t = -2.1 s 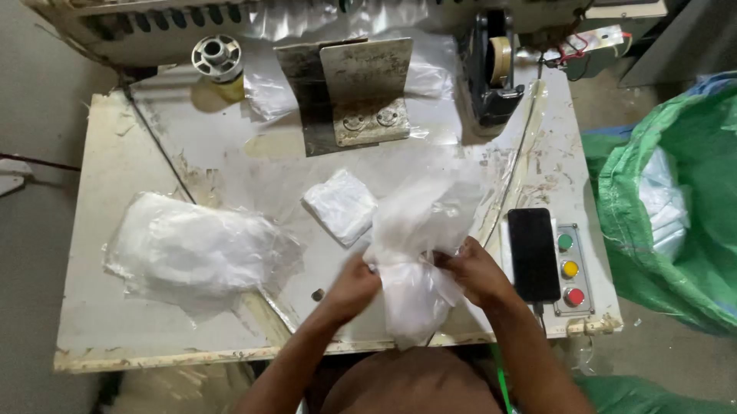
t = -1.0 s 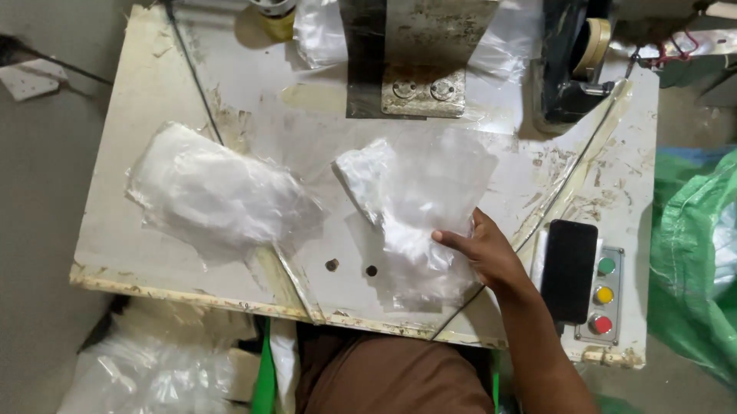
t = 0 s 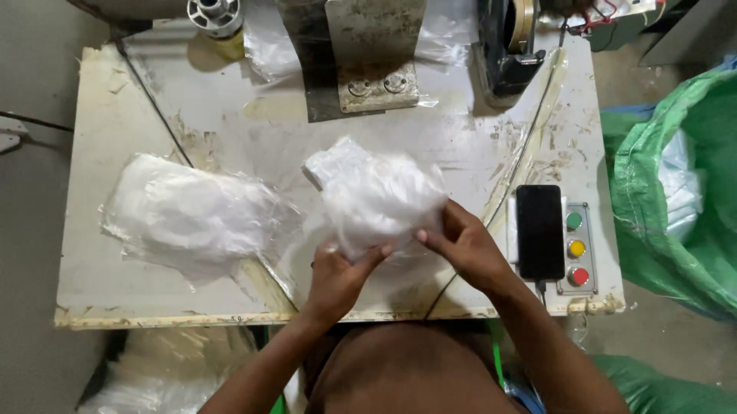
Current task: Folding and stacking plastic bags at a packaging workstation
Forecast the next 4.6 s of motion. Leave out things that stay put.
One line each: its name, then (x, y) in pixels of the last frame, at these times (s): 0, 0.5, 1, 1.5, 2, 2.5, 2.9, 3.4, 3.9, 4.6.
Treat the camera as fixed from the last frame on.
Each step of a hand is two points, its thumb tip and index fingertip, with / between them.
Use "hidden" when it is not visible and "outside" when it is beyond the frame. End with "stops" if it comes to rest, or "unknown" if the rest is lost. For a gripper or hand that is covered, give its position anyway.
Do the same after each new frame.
bundle of clear plastic bags: (386, 205) (377, 308) (363, 306) (381, 239) (383, 214) (442, 193) (383, 228) (409, 211) (391, 208) (354, 173)
single clear plastic bag: hidden hidden hidden hidden hidden hidden hidden (270, 236) (331, 242) (352, 176)
left hand: (400, 245)/(391, 238) (347, 336)/(342, 364) (348, 297)/(343, 292) (351, 249)/(336, 224) (361, 238)/(350, 232) (380, 243)/(333, 213) (387, 235)/(372, 197) (261, 237)/(265, 235) (312, 249)/(324, 249) (374, 233)/(379, 219)
right hand: (422, 242)/(425, 207) (417, 298)/(426, 236) (392, 305)/(371, 287) (386, 261)/(388, 246) (379, 219)/(387, 205) (443, 206)/(456, 200) (388, 237)/(391, 211) (409, 220)/(415, 205) (396, 226)/(393, 216) (396, 211)/(392, 204)

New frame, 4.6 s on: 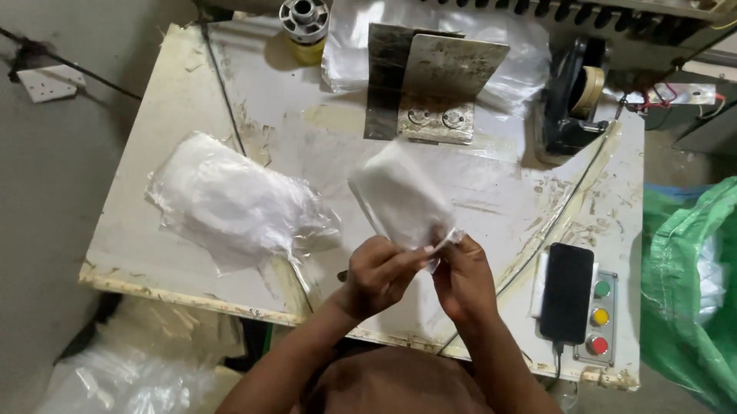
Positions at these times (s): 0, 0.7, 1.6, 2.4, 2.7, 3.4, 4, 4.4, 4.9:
bundle of clear plastic bags: (403, 198) (310, 148) (326, 153) stops
bundle of clear plastic bags: hidden hidden hidden (468, 37) (536, 40) (523, 231) (374, 290) (384, 288) (328, 217)
bundle of clear plastic bags: hidden hidden hidden (501, 33) (553, 31) (507, 171) (477, 214) (503, 269) (496, 232)
single clear plastic bag: (403, 201) (310, 148) hidden hidden hidden hidden hidden hidden hidden
left hand: (421, 262)/(430, 250) (351, 159)/(326, 124) (418, 218)/(425, 202) (432, 240)/(442, 232) (435, 244)/(443, 238) (519, 231)/(516, 231) (336, 293)/(335, 286) (345, 275)/(352, 273) (311, 223)/(323, 220)
right hand: (435, 241)/(434, 234) (359, 152)/(358, 126) (723, 224)/(733, 209) (486, 42)/(487, 55) (531, 51)/(546, 53) (548, 354)/(570, 319) (427, 286)/(405, 225) (442, 262)/(440, 261) (504, 210)/(523, 195)

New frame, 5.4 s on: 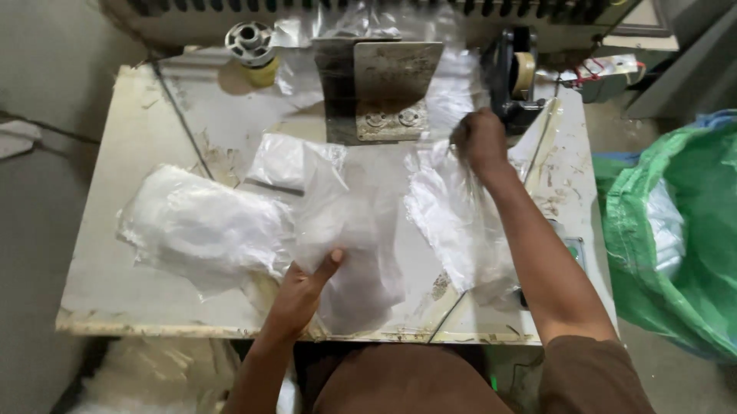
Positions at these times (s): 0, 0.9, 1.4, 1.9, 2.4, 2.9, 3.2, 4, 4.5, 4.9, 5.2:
bundle of clear plastic bags: (348, 247) (399, 241) (408, 369) (378, 349) (428, 260) (419, 252) (368, 245) (437, 239) (376, 218) (374, 236) (373, 254)
single clear plastic bag: hidden hidden hidden hidden hidden (289, 227) (297, 233) (377, 243) (367, 206) (374, 236) (373, 254)
left hand: (338, 256)/(343, 240) (398, 258)/(377, 242) (377, 372)/(385, 364) (345, 367)/(344, 314) (366, 273)/(354, 246) (322, 227)/(300, 215) (290, 236)/(309, 231) (350, 267)/(378, 234) (388, 243)/(394, 233) (432, 283)/(443, 261) (389, 263)/(375, 226)
right hand: (460, 130)/(462, 126) (400, 243)/(406, 235) (432, 360)/(429, 359) (409, 340)/(383, 341) (418, 278)/(418, 270) (422, 264)/(423, 241) (366, 255)/(378, 239) (440, 277)/(435, 252) (401, 258)/(397, 236) (418, 272)/(413, 266) (406, 261)/(386, 258)

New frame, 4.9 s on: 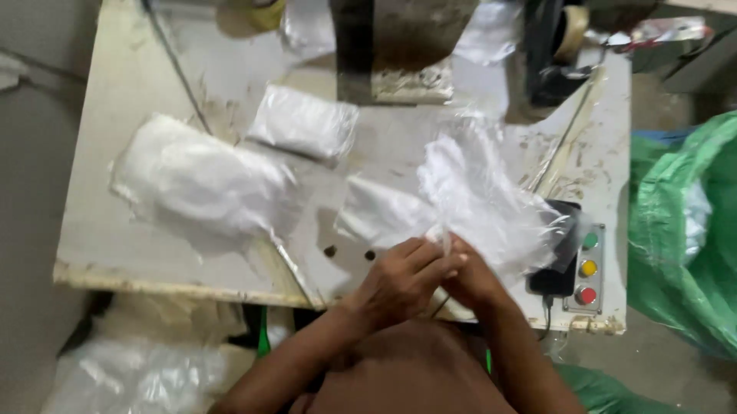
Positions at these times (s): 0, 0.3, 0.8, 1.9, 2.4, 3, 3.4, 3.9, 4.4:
bundle of clear plastic bags: (386, 219) (382, 236) (385, 239) (394, 285) (395, 293) (397, 285) (385, 214) (404, 231) (427, 236)
single clear plastic bag: (386, 219) (383, 236) hidden hidden hidden hidden hidden hidden hidden
left hand: (450, 281)/(464, 257) (401, 248)/(387, 207) (393, 260)/(386, 220) (389, 268)/(391, 264) (396, 268)/(385, 268) (392, 266)/(393, 240) (375, 241)/(389, 220) (395, 255)/(408, 242) (439, 263)/(439, 260)
right hand: (430, 257)/(425, 250) (417, 244)/(395, 239) (378, 284)/(385, 235) (402, 261)/(401, 267) (407, 266)/(409, 277) (410, 260)/(410, 270) (625, 47)/(636, 46) (601, 59)/(580, 75) (441, 265)/(451, 259)

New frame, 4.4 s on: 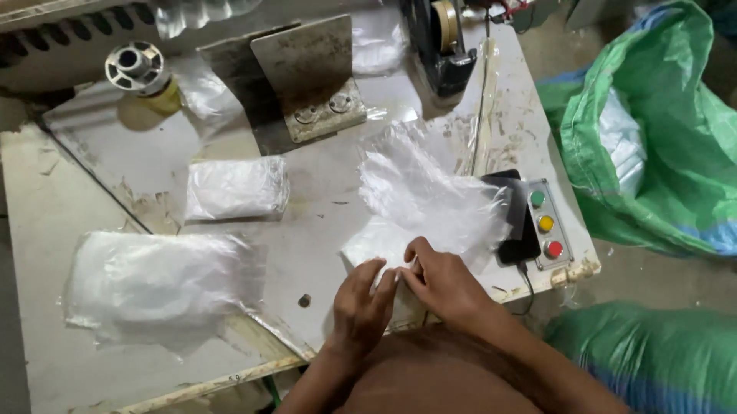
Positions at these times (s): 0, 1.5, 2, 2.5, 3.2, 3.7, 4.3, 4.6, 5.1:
bundle of clear plastic bags: (378, 251) (413, 200) stops
bundle of clear plastic bags: (432, 198) (407, 344) (376, 345) (355, 333) (346, 276) (364, 214) (363, 222) (350, 247) (322, 257)
single clear plastic bag: hidden hidden hidden hidden hidden (223, 297) (311, 279) (312, 243) (321, 257)
left hand: (393, 275)/(391, 273) (345, 338)/(364, 317) (349, 371)/(366, 347) (341, 325)/(336, 318) (322, 292)/(283, 250) (213, 291)/(214, 291) (289, 306)/(298, 283) (318, 288)/(315, 268) (392, 303)/(404, 285)
right hand: (401, 273)/(408, 264) (413, 331)/(383, 339) (398, 360)/(366, 330) (382, 327)/(368, 317) (359, 297)/(355, 250) (364, 232)/(366, 207) (367, 243)/(367, 230) (364, 251)/(348, 237) (371, 260)/(373, 264)

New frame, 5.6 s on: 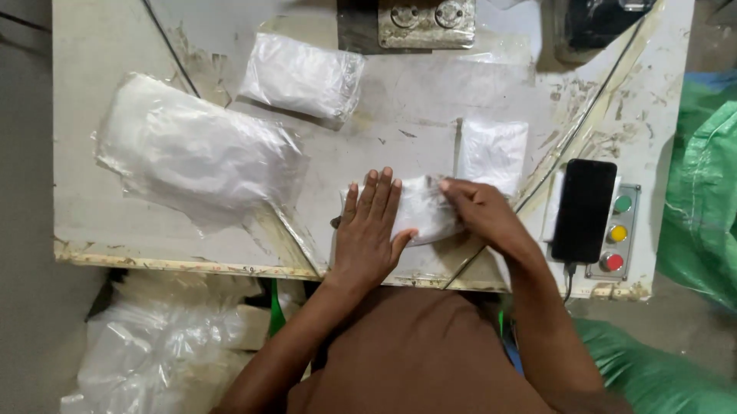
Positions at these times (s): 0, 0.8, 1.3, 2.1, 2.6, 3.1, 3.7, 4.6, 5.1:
bundle of clear plastic bags: (302, 77) (302, 77) (302, 77) (302, 77) (302, 77) (302, 77) (302, 77) (401, 211) (401, 217)
bundle of clear plastic bags: (409, 210) (413, 207) (410, 244) (418, 251) (407, 190) (423, 190) (486, 215) (490, 171) (490, 171)
left hand: (419, 229)/(399, 180) (394, 218)/(390, 180) (405, 237)/(401, 219) (420, 236)/(416, 197) (401, 228)/(421, 208) (419, 226)/(435, 214) (466, 220)/(482, 209) (430, 242)/(421, 208) (408, 211)/(399, 179)
right hand: (442, 191)/(432, 185) (421, 225)/(437, 178) (418, 227)/(414, 210) (422, 236)/(417, 221) outside (589, 83)/(582, 87) (496, 224)/(503, 218) (416, 185)/(415, 192) (423, 209)/(419, 186)

